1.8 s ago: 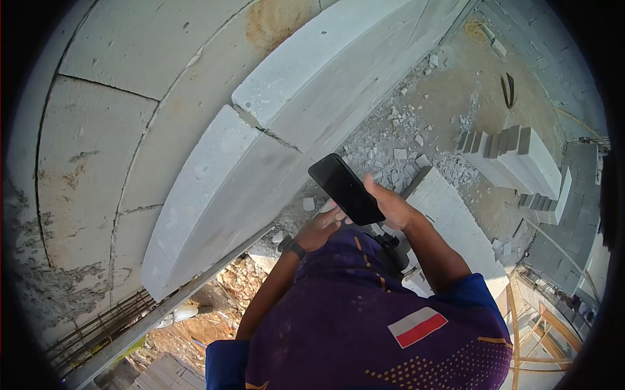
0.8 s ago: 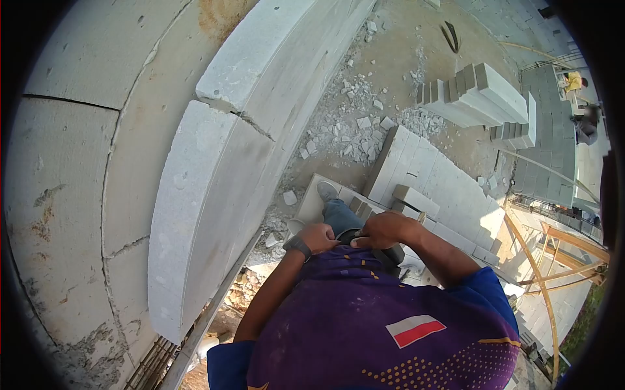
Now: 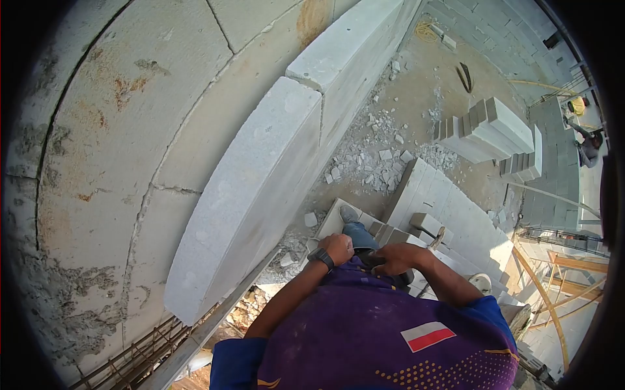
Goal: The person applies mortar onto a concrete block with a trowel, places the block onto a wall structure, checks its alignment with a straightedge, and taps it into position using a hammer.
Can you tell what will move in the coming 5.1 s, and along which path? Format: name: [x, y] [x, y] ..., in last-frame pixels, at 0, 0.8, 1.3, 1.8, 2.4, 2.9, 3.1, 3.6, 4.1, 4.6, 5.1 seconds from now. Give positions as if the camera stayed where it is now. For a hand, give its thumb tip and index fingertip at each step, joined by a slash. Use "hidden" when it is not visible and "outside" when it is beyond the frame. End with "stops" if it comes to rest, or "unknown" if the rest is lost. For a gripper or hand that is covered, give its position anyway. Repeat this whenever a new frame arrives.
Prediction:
left hand: [350, 248]/[347, 249] [345, 252]/[344, 246] [347, 254]/[345, 255] [355, 254]/[352, 254] [378, 244]/[371, 245] [353, 191]/[348, 186] [362, 183]/[358, 180] [405, 181]/[404, 176] [371, 216]/[370, 208] [384, 298]/[387, 285] [368, 286]/[369, 273]
right hand: [375, 273]/[373, 257] [366, 257]/[364, 248] [354, 265]/[369, 254] [360, 268]/[371, 263] [396, 246]/[404, 240] [481, 279]/[485, 279] [489, 324]/[487, 331] [496, 350]/[496, 356] [458, 338]/[462, 340] [470, 339]/[468, 338] [462, 341]/[463, 342]

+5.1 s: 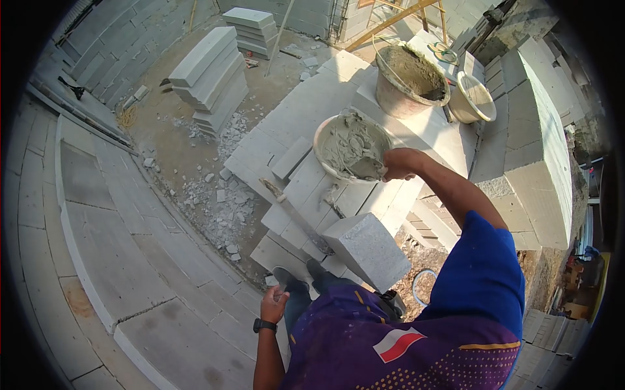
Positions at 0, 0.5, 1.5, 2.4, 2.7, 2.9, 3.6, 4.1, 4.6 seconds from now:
mortar trowel with wooden handle: [375, 169] [373, 133] [379, 169] [371, 170] [368, 170] [371, 169] [378, 169] [372, 166] [389, 171]
left hand: [287, 294]/[278, 286] [341, 250]/[327, 222] [395, 228]/[382, 206] [396, 230]/[381, 211] [395, 231]/[380, 215] [395, 230]/[379, 214] [395, 229]/[382, 214] [396, 231]/[381, 219] [394, 229]/[383, 212]
right hand: [390, 180]/[395, 177] [389, 136]/[386, 131] [401, 174]/[403, 175] [380, 181]/[388, 177] [367, 169]/[371, 177] [372, 174]/[379, 177] [384, 181]/[385, 177] [377, 178]/[385, 179] [396, 197]/[400, 200]

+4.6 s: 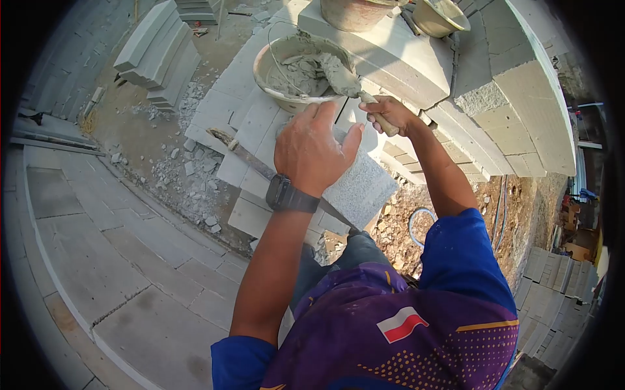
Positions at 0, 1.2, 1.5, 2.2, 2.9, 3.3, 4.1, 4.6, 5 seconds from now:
mortar trowel with wooden handle: [350, 85] [384, 88] [451, 172] [327, 361] [333, 340] [329, 374] [311, 374] [317, 378] [324, 384]
left hand: [357, 130]/[335, 110] [369, 299]/[358, 299] [354, 340]/[345, 344] [350, 389]/outside [344, 384]/[339, 388] stops
right hand: [361, 106]/[368, 111] [401, 109]/[404, 109] [462, 196]/[455, 171] [342, 350]/[338, 348] [350, 335]/[356, 326] [353, 358]/[340, 356] [330, 369]/[316, 364] [329, 376]/[327, 370] [333, 384]/[329, 378]

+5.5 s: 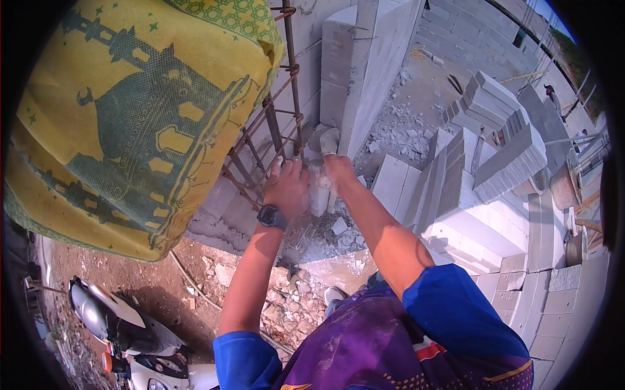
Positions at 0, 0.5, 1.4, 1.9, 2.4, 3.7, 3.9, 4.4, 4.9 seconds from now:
mortar trowel with wooden handle: [329, 143] [329, 152] [329, 163] [335, 171] [345, 183] [329, 150] [331, 160] [350, 180] [365, 209]
right hand: [324, 154]/[322, 160] [346, 169]/[348, 165] [351, 183]/[351, 174] [361, 192]/[361, 179] [373, 199]/[372, 188] [341, 158]/[347, 156] [350, 172]/[353, 170] [374, 204]/[371, 188] [385, 236]/[386, 220]

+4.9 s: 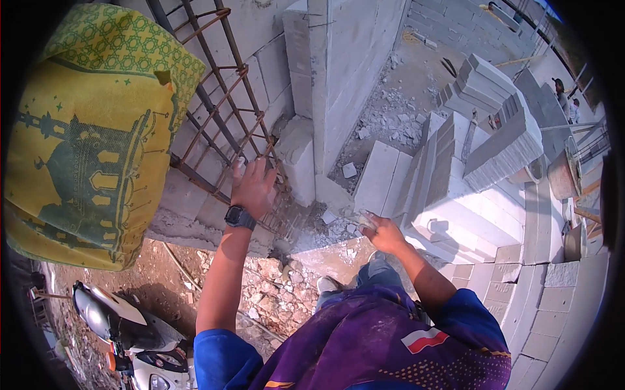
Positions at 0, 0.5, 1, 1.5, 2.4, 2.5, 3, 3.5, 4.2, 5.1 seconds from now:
mortar trowel with wooden handle: [342, 203] [530, 198] [546, 167] [544, 164] [502, 173] [504, 180] [509, 165] [539, 166] [537, 167] [511, 170]
cut light-grey concrete block: [507, 151] [507, 151] [507, 151] [508, 154] [495, 165] [494, 166] [494, 166] [496, 162] stops
left hand: [267, 188]/[269, 176] [349, 184]/[346, 163] [550, 135]/[535, 102] [541, 156]/[538, 116] [536, 177]/[526, 130] [536, 177]/[524, 130] [537, 176]/[524, 131] [540, 173]/[524, 128] [542, 170]/[527, 126] [539, 168]/[531, 124]
right hand: [363, 230]/[365, 213] [506, 227]/[514, 224] [551, 183]/[550, 180] [552, 175]/[551, 174] [510, 202]/[512, 192] [512, 211]/[514, 200] [522, 199]/[522, 186] [545, 195]/[544, 186] [546, 182]/[545, 177] [523, 203]/[524, 192]

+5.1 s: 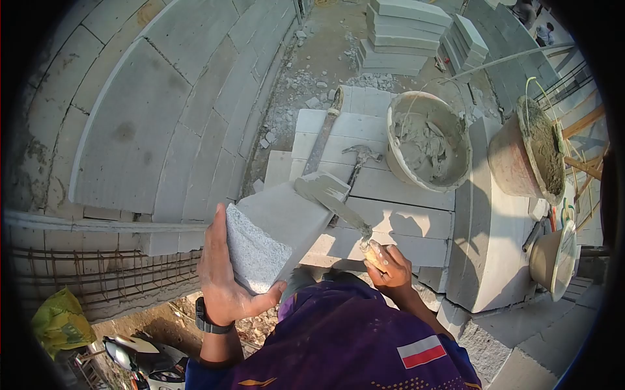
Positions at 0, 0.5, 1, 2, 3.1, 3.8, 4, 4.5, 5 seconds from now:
mortar trowel with wooden handle: [344, 212] [339, 198] [367, 186] [349, 192] [435, 174] [443, 187] [393, 185] [382, 230] [357, 200]
cut light-grey concrete block: [281, 227] [279, 234] [278, 234] [272, 237] [284, 231] [289, 220] [293, 220] [286, 221] [282, 224]
left hand: [282, 282]/[220, 209] [278, 287]/[216, 217] [273, 296]/[207, 225] [270, 296]/[207, 226] [275, 292]/[209, 224] [284, 277]/[225, 199] [282, 274]/[230, 194] [277, 282]/[219, 202] [285, 277]/[227, 202]
right hand: [372, 264]/[374, 246] [383, 251]/[382, 227] [386, 233]/[388, 216] [381, 239]/[382, 217] [457, 201]/[462, 188] [467, 236]/[463, 222] [403, 246]/[408, 225] [386, 271]/[395, 254] [388, 256]/[388, 231]

